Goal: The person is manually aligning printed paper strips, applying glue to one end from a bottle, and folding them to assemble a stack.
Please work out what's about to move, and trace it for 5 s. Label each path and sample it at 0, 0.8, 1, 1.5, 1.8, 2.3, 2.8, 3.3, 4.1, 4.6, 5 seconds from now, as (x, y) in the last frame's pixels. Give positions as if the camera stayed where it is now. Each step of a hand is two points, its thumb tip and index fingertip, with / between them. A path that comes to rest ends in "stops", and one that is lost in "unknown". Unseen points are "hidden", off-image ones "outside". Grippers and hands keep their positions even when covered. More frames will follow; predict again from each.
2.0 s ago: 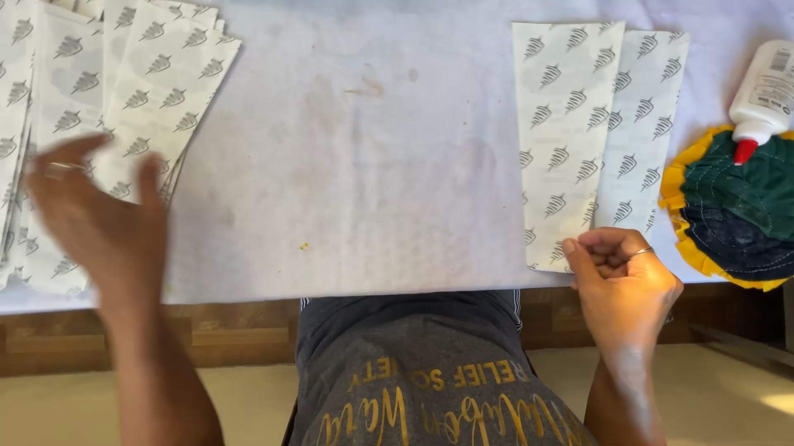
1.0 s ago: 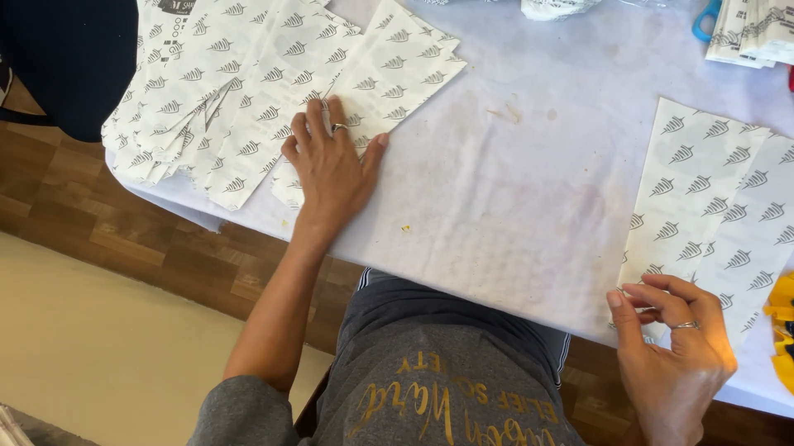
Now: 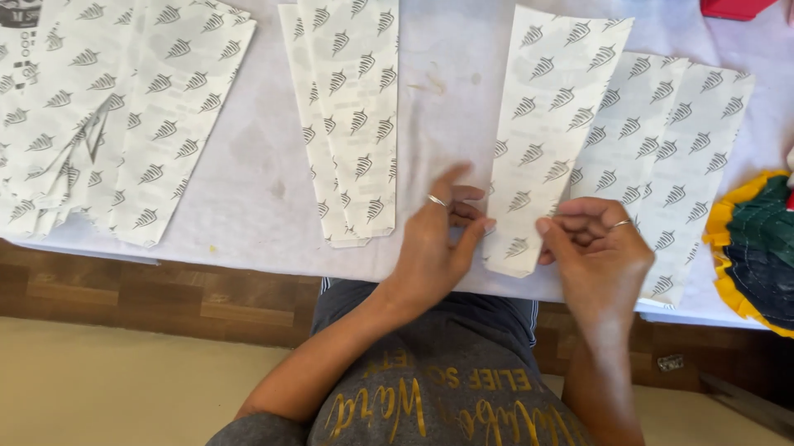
leaf-printed paper strip: (548, 142) (567, 157) stops
leaf-printed paper strip: (357, 118) (357, 118) (357, 118) (357, 118) (357, 118) (360, 112) (447, 127) (512, 140) (510, 144) stops
left hand: (490, 223)/(467, 169) (523, 275)/(520, 281) (529, 273)/(523, 280) (544, 273)/(529, 270) (522, 266)/(528, 266) (391, 170)/(325, 133) (454, 182)/(437, 162) (505, 213)/(502, 191) (489, 272)/(481, 265) (488, 261)/(478, 261) (422, 244)/(455, 233)
right hand: (539, 222)/(562, 211) (578, 266)/(579, 262) (549, 292)/(552, 281) (553, 275)/(558, 272) (549, 275)/(555, 272) (551, 275)/(554, 273) (552, 276)/(549, 270) (504, 280)/(508, 263) (502, 273)/(502, 266) (504, 260)/(506, 265) (506, 263)/(506, 264)

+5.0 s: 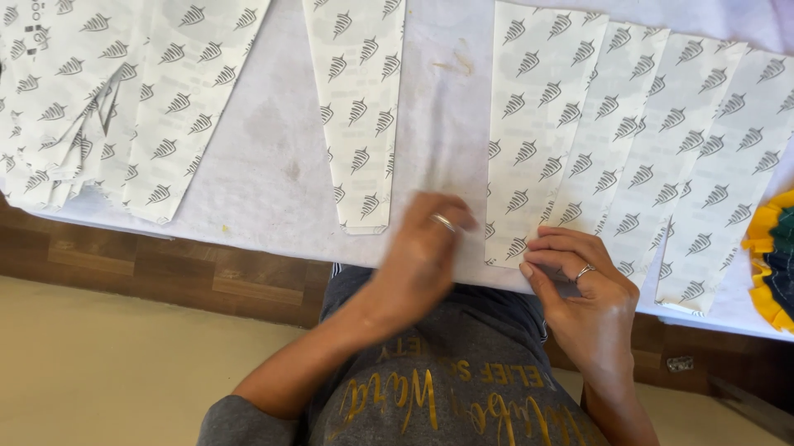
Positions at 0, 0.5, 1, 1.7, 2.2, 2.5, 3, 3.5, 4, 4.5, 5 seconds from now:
leaf-printed paper strip: (360, 109) (361, 100) (477, 125) (466, 130) (472, 125) (470, 125) (469, 126) (468, 129) (457, 133) stops
leaf-printed paper strip: hidden hidden hidden hidden hidden hidden hidden hidden (182, 97) (198, 95) (370, 92)
left hand: (437, 234)/(472, 224) (368, 160)/(323, 122) (445, 172)/(435, 136) (446, 174)/(416, 135) (441, 224)/(417, 178) (453, 264)/(446, 251) (443, 245)/(436, 249) (436, 247)/(436, 222) (290, 149)/(282, 134) (210, 120)/(138, 97) (326, 116)/(320, 103)
right hand: (525, 258)/(525, 260) (525, 259)/(525, 258) (523, 260)/(524, 255) (459, 267)/(466, 252) (459, 259)/(462, 257) (459, 256)/(463, 258) (459, 248)/(466, 257) (459, 246)/(472, 251) (463, 248)/(465, 249) stops

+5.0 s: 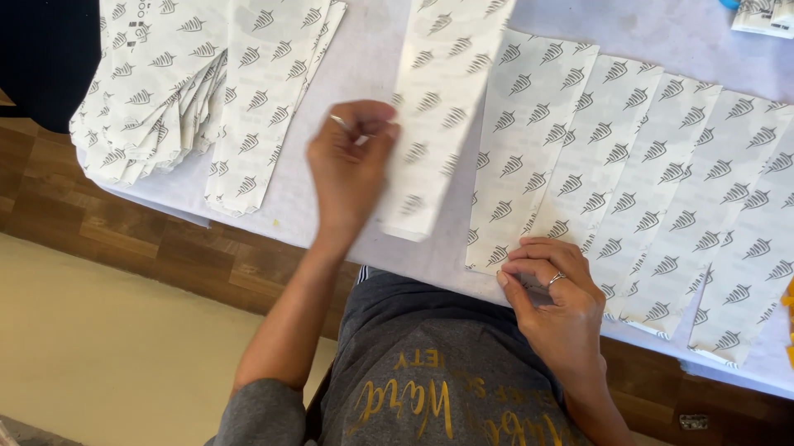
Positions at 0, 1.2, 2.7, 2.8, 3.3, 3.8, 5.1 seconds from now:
leaf-printed paper strip: (440, 111) (470, 137) stops
leaf-printed paper strip: (263, 99) (263, 99) (263, 99) (261, 90) (260, 98) (397, 114) (410, 118)
left hand: (390, 129)/(388, 116) (434, 203)/(424, 186) (276, 158)/(267, 148) (263, 139)/(217, 130) (235, 128)/(217, 106) (353, 162)/(346, 146) (375, 250)/(372, 241)
right hand: (503, 266)/(506, 270) (446, 268)/(447, 266) (448, 260)/(450, 267) (448, 260)/(450, 266) (448, 257)/(442, 261) (459, 205)/(462, 176) (446, 130)/(445, 136)

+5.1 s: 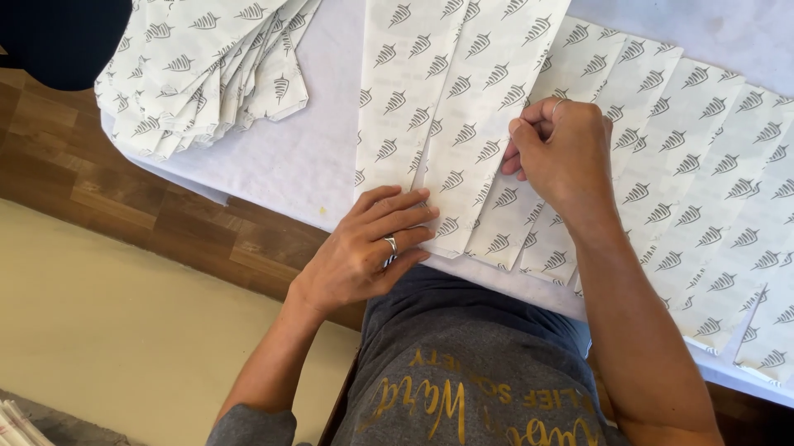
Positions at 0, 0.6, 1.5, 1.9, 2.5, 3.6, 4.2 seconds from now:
leaf-printed paper strip: (399, 93) (399, 99) (399, 99) (399, 99) (400, 102) (398, 99) (411, 105)
left hand: (434, 249)/(432, 240) (431, 240)/(429, 241) (433, 229)/(424, 231) (417, 220)/(425, 224) (369, 217)/(368, 200) (359, 211)/(367, 204) (365, 213)/(368, 206)
right hand: (512, 126)/(508, 132) (457, 236)/(457, 239) (449, 229)/(457, 238) (456, 235)/(461, 238) (392, 214)/(393, 210) (392, 217)/(392, 212) (391, 219)/(393, 223)

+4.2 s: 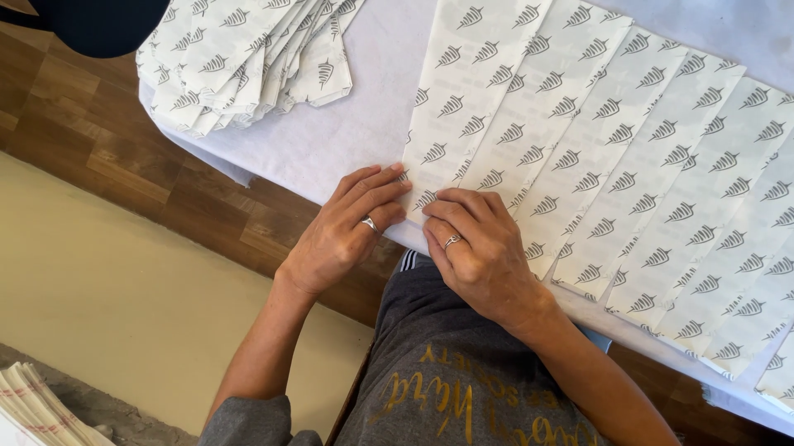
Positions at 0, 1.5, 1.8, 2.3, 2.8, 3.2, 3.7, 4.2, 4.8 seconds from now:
leaf-printed paper strip: (462, 105) (470, 85) stops
leaf-printed paper strip: hidden (281, 1) (333, 17) (397, 56) (394, 86) stops
left hand: (403, 212)/(404, 204) (289, 33)/outside (316, 70)/(331, 59) (387, 129)/(368, 89) (365, 169)/(351, 149) (352, 211)/(345, 178) (345, 197)/(341, 196) (347, 190)/(336, 189) (326, 172)/(331, 164)
right hand: (425, 219)/(427, 224) (438, 222)/(431, 231) (437, 221)/(433, 229) (430, 221)/(430, 233) (389, 213)/(396, 217) (358, 206)/(365, 205) (358, 206)/(365, 208) (367, 192)/(374, 203) (372, 193)/(375, 201)

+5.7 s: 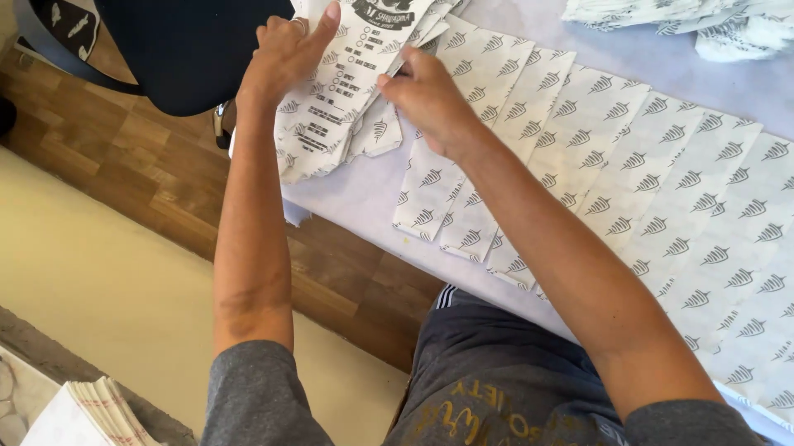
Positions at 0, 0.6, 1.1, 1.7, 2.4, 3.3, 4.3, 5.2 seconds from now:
stack of printed paper strips: (345, 81) (340, 93) (336, 86) (348, 81) (358, 63) (392, 25) hidden hidden
left hand: (334, 6)/(314, 57) (368, 81)/(353, 84) (328, 62)/(288, 29) (382, 26)/outside outside (396, 49)/(356, 30) outside outside
right hand: (378, 82)/(371, 62) (405, 94)/(409, 59) (404, 95)/(413, 60) (372, 95)/(379, 74) (378, 65)/(407, 30) (403, 82)/(430, 51) outside outside

